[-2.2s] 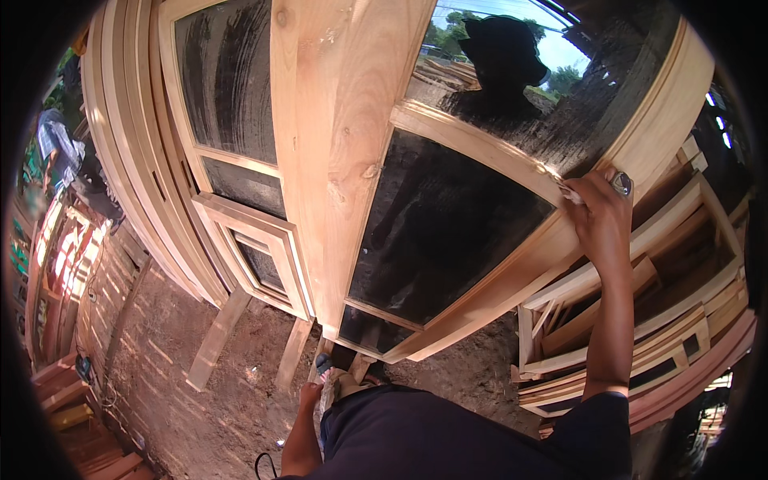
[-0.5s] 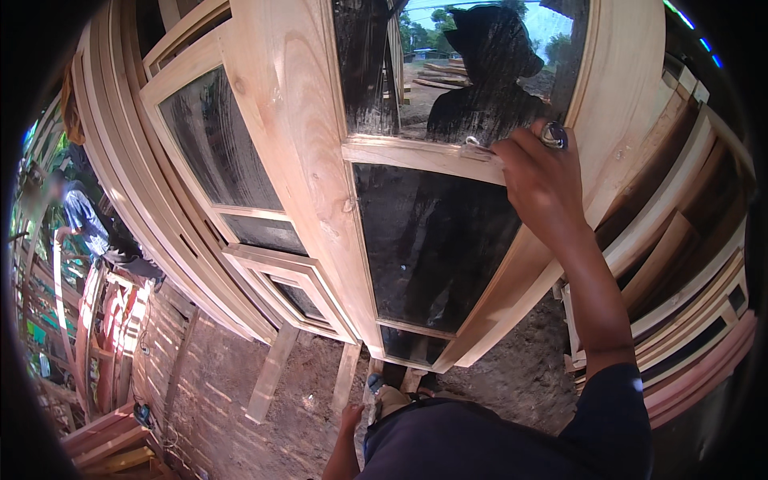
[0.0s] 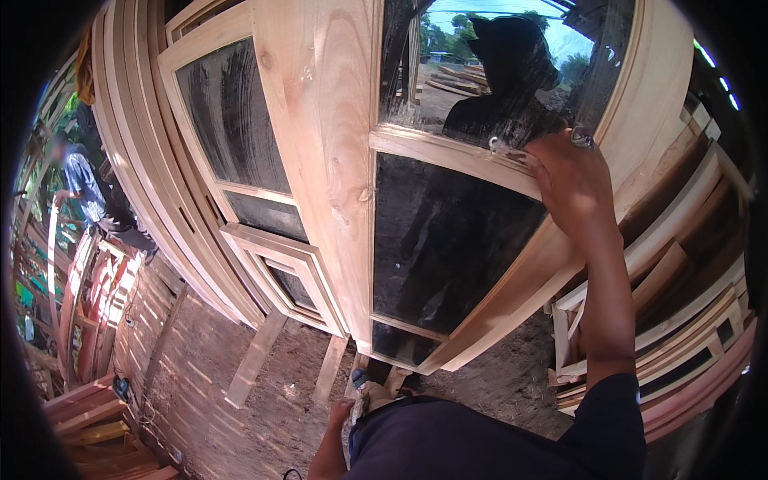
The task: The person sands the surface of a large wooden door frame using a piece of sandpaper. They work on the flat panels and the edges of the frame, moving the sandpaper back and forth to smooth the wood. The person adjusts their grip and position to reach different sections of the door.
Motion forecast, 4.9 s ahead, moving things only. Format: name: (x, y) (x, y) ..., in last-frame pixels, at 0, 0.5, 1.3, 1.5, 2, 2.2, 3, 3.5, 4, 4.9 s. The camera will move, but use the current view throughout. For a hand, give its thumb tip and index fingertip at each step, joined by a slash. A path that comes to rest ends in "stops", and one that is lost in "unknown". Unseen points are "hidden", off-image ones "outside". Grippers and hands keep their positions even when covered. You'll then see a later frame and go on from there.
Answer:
small worn piece of sandpaper: (510, 154) (388, 122) (399, 126) (397, 124) (441, 134) (390, 124) (528, 167) (505, 161) (370, 180) (528, 199)
left hand: (354, 404)/(352, 402) (362, 397)/(359, 402) (360, 396)/(357, 399) (361, 396)/(358, 401) (363, 404)/(360, 405) (361, 403)/(360, 403) (355, 408)/(355, 408) (346, 393)/(343, 394) (356, 344)/(351, 337) (496, 204)/(509, 194)
right hand: (545, 155)/(537, 149) (428, 118)/(419, 119) (424, 128)/(413, 126) (418, 122)/(412, 121) (452, 125)/(446, 125) (412, 124)/(406, 123) (539, 172)/(528, 161) (521, 166)/(515, 162) (405, 185)/(404, 183) (561, 233)/(579, 215)

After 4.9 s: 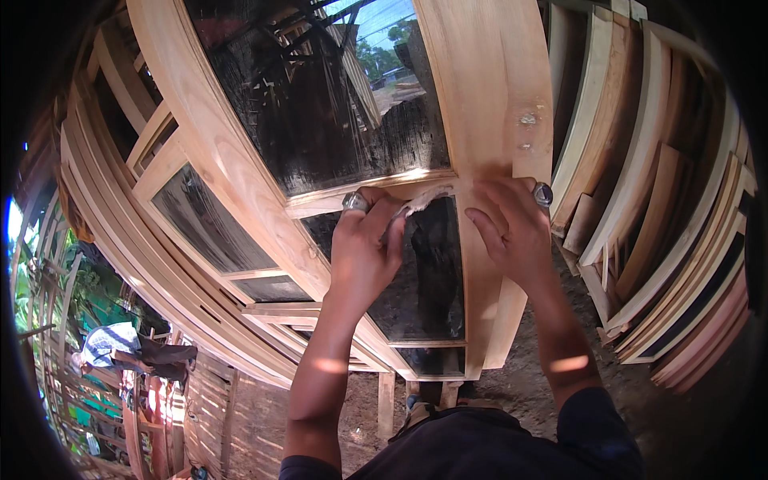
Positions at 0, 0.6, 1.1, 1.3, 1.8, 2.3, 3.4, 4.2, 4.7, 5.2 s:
small worn piece of sandpaper: (424, 199) (431, 180) (439, 174) (437, 170) (450, 173) (432, 177) (391, 185) (432, 175) (459, 169) (458, 176)
left hand: (396, 218)/(400, 205) (418, 185)/(426, 168) (433, 179)/(438, 167) (419, 178)/(433, 163) (420, 183)/(441, 163) (415, 185)/(437, 164) (381, 191)/(398, 174) (404, 190)/(417, 167) (434, 184)/(450, 163) (436, 186)/(454, 166)
right hand: (474, 212)/(479, 187) (458, 179)/(455, 169) (493, 183)/(505, 158) (495, 183)/(507, 157) (494, 184)/(507, 157) (494, 185)/(507, 157) (501, 186)/(515, 157) (505, 184)/(521, 159) (499, 187)/(513, 158) (500, 186)/(511, 159)

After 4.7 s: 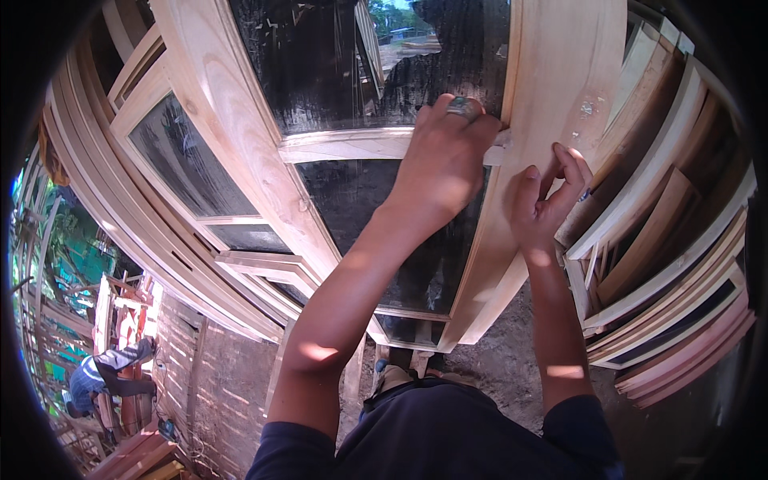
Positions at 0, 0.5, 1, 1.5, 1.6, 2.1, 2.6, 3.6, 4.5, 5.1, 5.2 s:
small worn piece of sandpaper: (500, 139) (498, 147) (496, 158) (474, 140) (492, 143) (482, 141) (297, 152) (331, 147) (304, 148) (336, 146) (358, 144)
left hand: (467, 149)/(492, 130) (469, 151)/(496, 135) (475, 159)/(504, 142) (445, 158)/(478, 138) (456, 164)/(487, 141) (441, 168)/(476, 142) (299, 158)/(310, 139) (306, 152)/(316, 136) (295, 147)/(305, 133) (324, 148)/(340, 132) (344, 150)/(366, 129)

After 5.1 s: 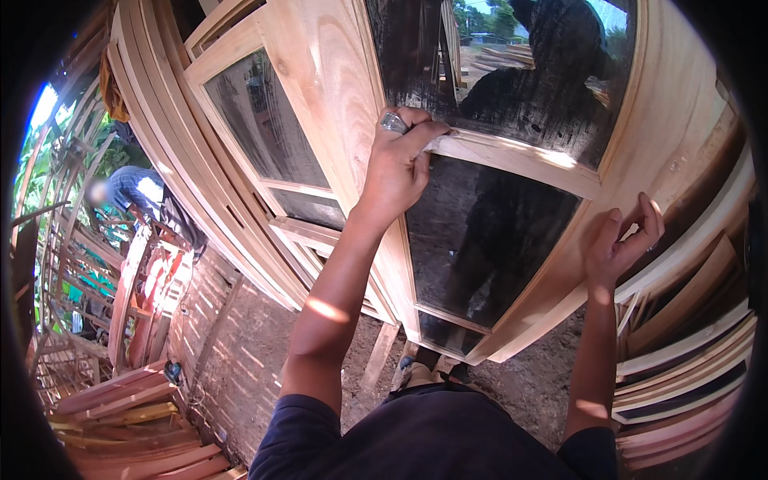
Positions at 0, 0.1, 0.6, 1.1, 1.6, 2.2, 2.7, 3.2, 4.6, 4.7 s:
small worn piece of sandpaper: (437, 142) (460, 145) (434, 131) hidden hidden hidden (586, 189) hidden hidden hidden
left hand: (424, 141)/(445, 129) (444, 148)/(471, 133) (403, 149)/(434, 127) (477, 163)/(506, 145) (516, 175)/(547, 160) (525, 176)/(555, 159) (549, 191)/(582, 173) (502, 180)/(532, 157) (486, 166)/(514, 143) (462, 159)/(488, 138)

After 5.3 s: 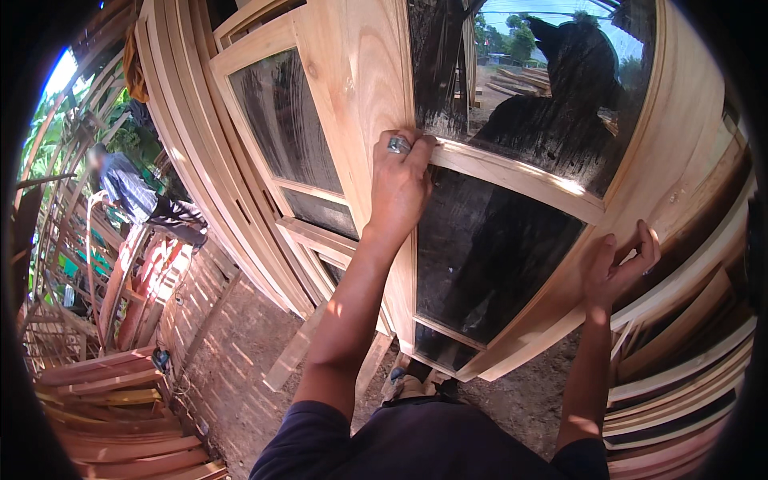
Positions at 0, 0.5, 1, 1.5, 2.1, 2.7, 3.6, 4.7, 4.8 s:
small worn piece of sandpaper: hidden hidden (434, 147) (448, 150) (468, 153) (442, 153) (455, 150) (529, 171) (533, 180)
left hand: (412, 156)/(431, 139) (402, 152)/(419, 134) (411, 153)/(431, 139) (413, 157)/(434, 139) (445, 162)/(474, 145) (423, 156)/(447, 144) (436, 161)/(467, 145) (511, 183)/(536, 170) (516, 183)/(543, 172)

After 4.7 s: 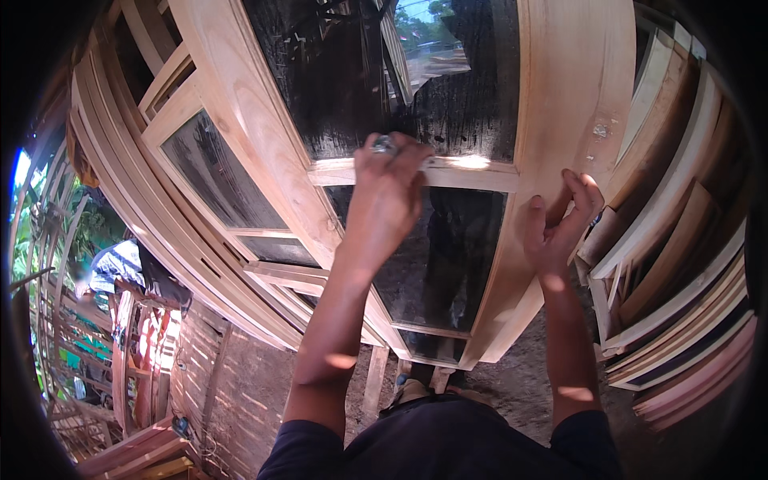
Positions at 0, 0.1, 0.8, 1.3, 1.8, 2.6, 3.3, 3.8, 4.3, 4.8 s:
small worn piece of sandpaper: (427, 161) (434, 168) (457, 165) (499, 170) (468, 170) (499, 174) (533, 261) (519, 266) (530, 281) (557, 291)
left hand: (414, 178)/(434, 157) (418, 177)/(441, 157) (429, 173)/(455, 156) (460, 176)/(488, 162) (445, 179)/(475, 161) (468, 186)/(499, 168) (510, 262)/(520, 226) (404, 210)/(372, 156) (377, 205)/(358, 154) (352, 209)/(333, 158)
right hand: (540, 196)/(567, 169) (536, 196)/(563, 169) (532, 199)/(561, 170) (531, 199)/(561, 171) (534, 199)/(564, 170) (530, 199)/(559, 169) (539, 268)/(540, 261) (541, 280)/(539, 276) (544, 293)/(543, 287) (544, 305)/(551, 280)

